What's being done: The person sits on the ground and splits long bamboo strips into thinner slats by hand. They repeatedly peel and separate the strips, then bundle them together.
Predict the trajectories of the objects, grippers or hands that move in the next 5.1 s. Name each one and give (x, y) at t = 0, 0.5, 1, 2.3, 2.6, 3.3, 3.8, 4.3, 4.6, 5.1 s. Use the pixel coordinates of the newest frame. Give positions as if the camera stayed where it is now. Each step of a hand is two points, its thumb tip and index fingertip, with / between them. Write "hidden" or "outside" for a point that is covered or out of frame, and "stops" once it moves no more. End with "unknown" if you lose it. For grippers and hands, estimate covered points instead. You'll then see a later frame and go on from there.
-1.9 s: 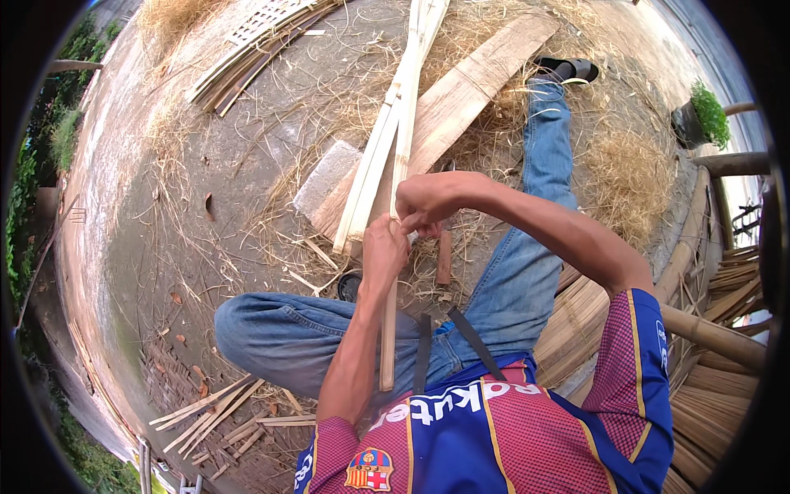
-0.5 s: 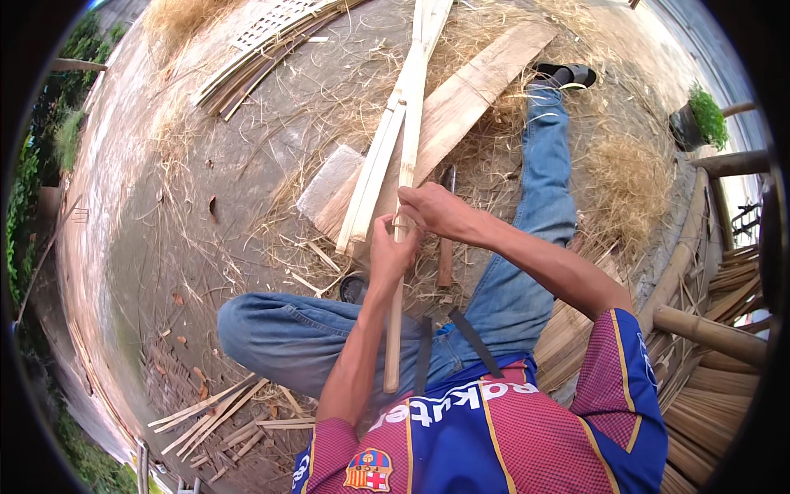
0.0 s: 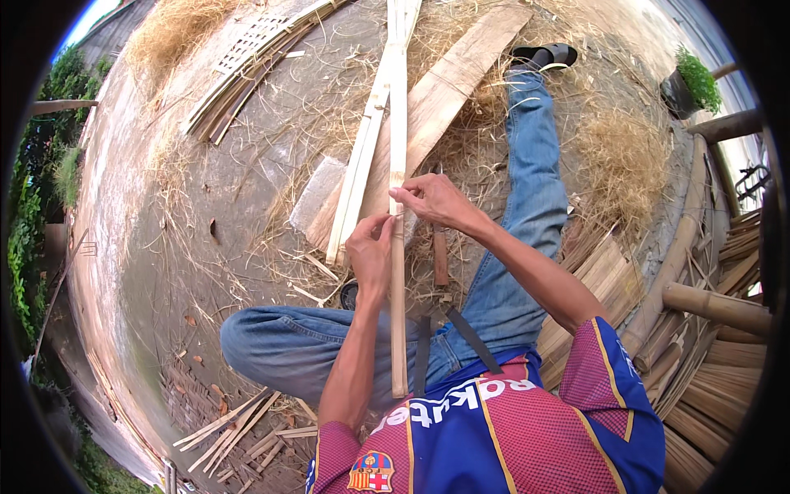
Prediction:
tied bundle of pale bamboo slats: (397, 167) (408, 167) (408, 173) (416, 177) (419, 178) (399, 154) (391, 130) (413, 121) (397, 128) (373, 125)
left hand: (391, 220)/(388, 218) (392, 217)/(392, 220) (401, 220)/(403, 219) (406, 219)/(411, 227) (415, 223)/(413, 230) (412, 288)/(417, 299) (388, 282)/(391, 292) (397, 283)/(397, 284) (381, 257)/(374, 256) (348, 184)/(359, 201)
right hand: (397, 190)/(407, 190) (400, 149)/(418, 139) (392, 141)/(398, 142) (427, 237)/(432, 231) (429, 250)/(436, 249) (401, 146)/(382, 164) (405, 104)/(369, 124) (422, 90)/(400, 102) (428, 103)/(409, 119) (410, 194)/(402, 212)

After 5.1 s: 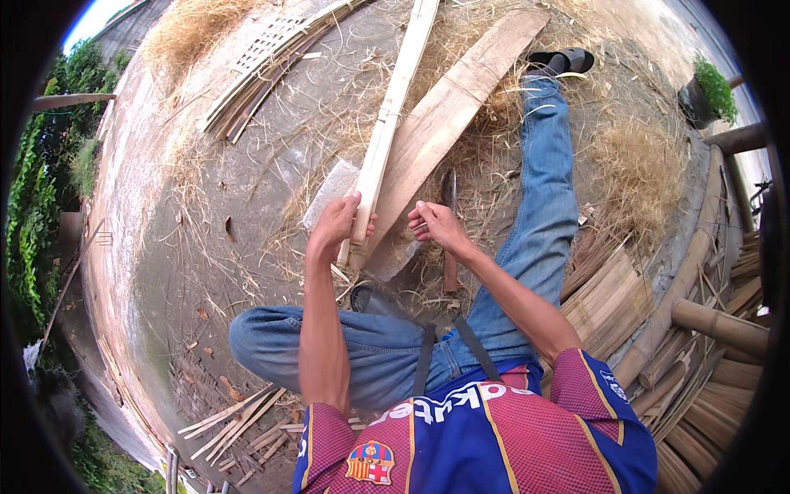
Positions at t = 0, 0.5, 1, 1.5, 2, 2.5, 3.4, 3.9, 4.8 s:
bunch of long loose bamboo strips: (242, 420) (242, 420) (242, 420) (242, 420) (242, 420) (245, 370) (174, 376) (187, 327) (393, 155)
short flat bamboo stick: hidden hidden (282, 358) (284, 361) (295, 360) (293, 369) (216, 300) (246, 369) hidden
left hand: (359, 191)/(370, 207) (222, 274)/(230, 257) (310, 380)/(302, 382) (319, 393)/(314, 393) (305, 379)/(310, 384) (283, 365)/(302, 367) (280, 279)/(286, 258) (253, 391)/(267, 361) (150, 307)/(164, 292)
right hand: (421, 201)/(413, 218) (412, 215)/(413, 221) (417, 249)/(427, 250) (431, 255)/(442, 255) (433, 256)/(441, 256) (365, 275)/(380, 282) (288, 239)/(282, 239) (234, 207)/(217, 215) (486, 100)/(480, 83)

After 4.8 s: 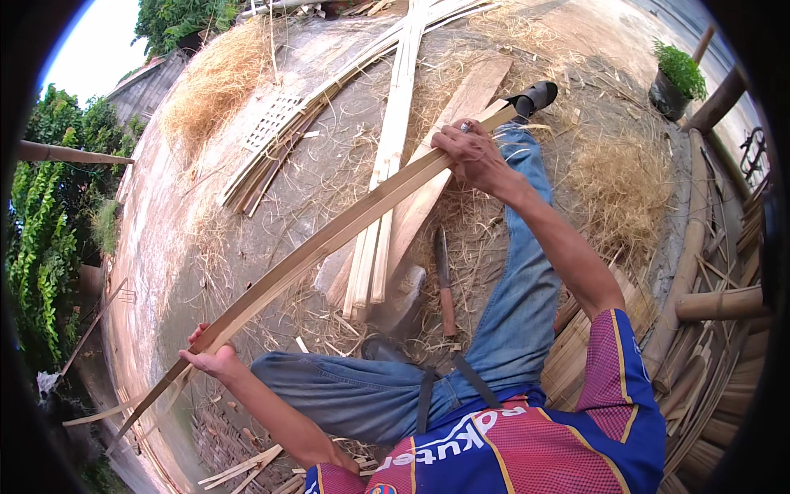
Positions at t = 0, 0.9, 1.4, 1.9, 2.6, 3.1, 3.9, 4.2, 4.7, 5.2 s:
bunch of long loose bamboo strips: (352, 222) (398, 241) (350, 273) (362, 231) (395, 254) (408, 261) (415, 260) (417, 260) (422, 260) (438, 262)
left hand: (179, 351)/(193, 339) (280, 304)/(290, 286) (301, 288)/(317, 276) (419, 285)/(383, 237) (422, 275)/(362, 232) (418, 270)/(367, 233) (405, 274)/(353, 238) (406, 275)/(353, 240) (411, 279)/(370, 240) (423, 285)/(412, 266)
right hand: (450, 159)/(440, 146) (609, 136)/(606, 141) (453, 174)/(436, 181) (432, 135)/(415, 145) (447, 205)/(432, 211) (421, 277)/(424, 282) (388, 278)/(390, 284) (388, 281)/(392, 287) (403, 275)/(404, 285) (528, 202)/(524, 204)

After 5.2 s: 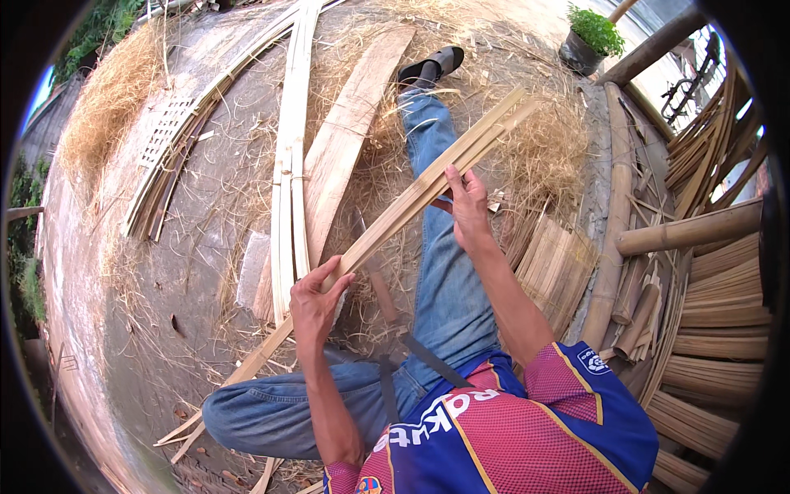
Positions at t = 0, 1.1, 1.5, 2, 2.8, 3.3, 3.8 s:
bunch of long loose bamboo strips: (364, 248) (380, 256) (380, 256) (379, 267) (378, 268) (387, 272) (385, 281)
left hand: (353, 278)/(335, 259) (364, 279)/(362, 281) (368, 282)/(363, 279) (372, 284)/(371, 286) (359, 271)/(353, 277) (374, 271)/(363, 287) (374, 273)/(362, 283)
right hand: (451, 166)/(445, 169) (464, 174)/(462, 169) (482, 156)/(489, 148) (509, 162)/(501, 160) (486, 150)/(479, 153) (512, 173)/(497, 178) (488, 180)/(484, 179)

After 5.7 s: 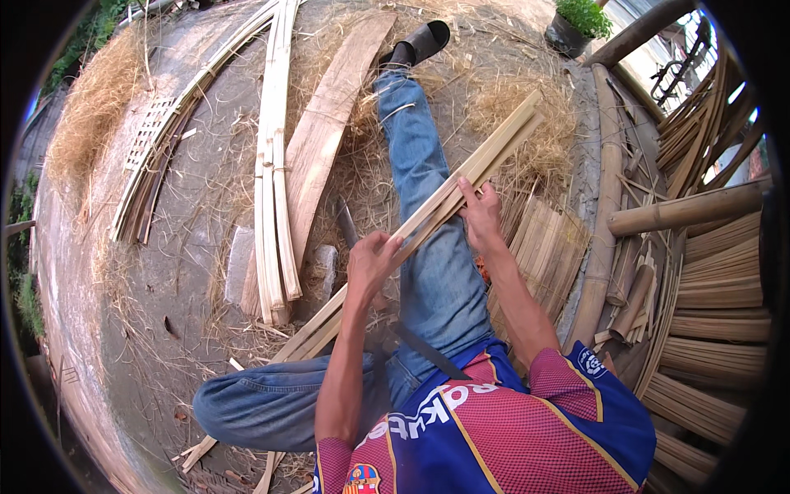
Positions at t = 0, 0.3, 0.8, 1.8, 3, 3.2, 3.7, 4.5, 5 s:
bunch of long loose bamboo strips: (389, 253) (389, 255) (391, 259) (326, 322) (309, 320) (309, 322) (312, 323) (303, 336) (310, 330)
left hand: (399, 240)/(391, 245) (396, 238)/(389, 242) (405, 248)/(394, 235) (401, 232)/(401, 241) (419, 240)/(410, 218) (418, 237)/(407, 217) (400, 230)/(399, 219) (382, 259)/(365, 240) (225, 429)/(228, 423)
right hand: (463, 178)/(462, 179) (467, 181)/(476, 180) (476, 186)/(478, 182) (462, 164)/(454, 170) (466, 164)/(463, 171) (469, 163)/(464, 165) (458, 183)/(452, 187) (378, 251)/(368, 235) (360, 278)/(367, 263)

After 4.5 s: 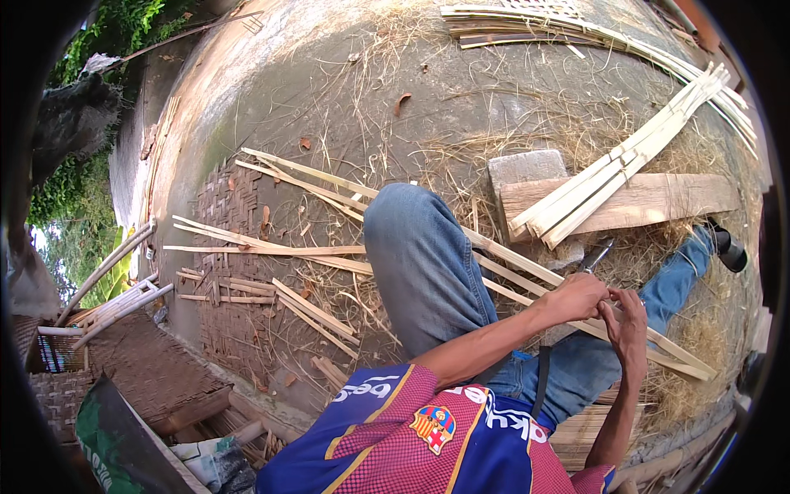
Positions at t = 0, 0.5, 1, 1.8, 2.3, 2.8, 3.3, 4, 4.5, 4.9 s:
bunch of long loose bamboo strips: (496, 262) (505, 266) (507, 279) (506, 276) (514, 278) (514, 277) (515, 274) (506, 271) (598, 146) (639, 234)
left hand: (600, 315)/(609, 293) (339, 203)/(346, 204) (363, 226)/(369, 226) (323, 191)/(331, 185) (372, 217)/(378, 214) (373, 211)/(380, 208) (381, 214)/(387, 212) (385, 197)/(391, 198) (324, 94)/(336, 93) (590, 201)/(607, 192)
right hand: (604, 308)/(612, 294) (576, 301)/(589, 302) (563, 312)/(582, 302) (565, 308)/(583, 306) (568, 309)/(585, 311) (571, 306)/(586, 309) (577, 304)/(590, 308) (573, 307)/(582, 293) (540, 265)/(537, 260) (505, 265)/(495, 247)

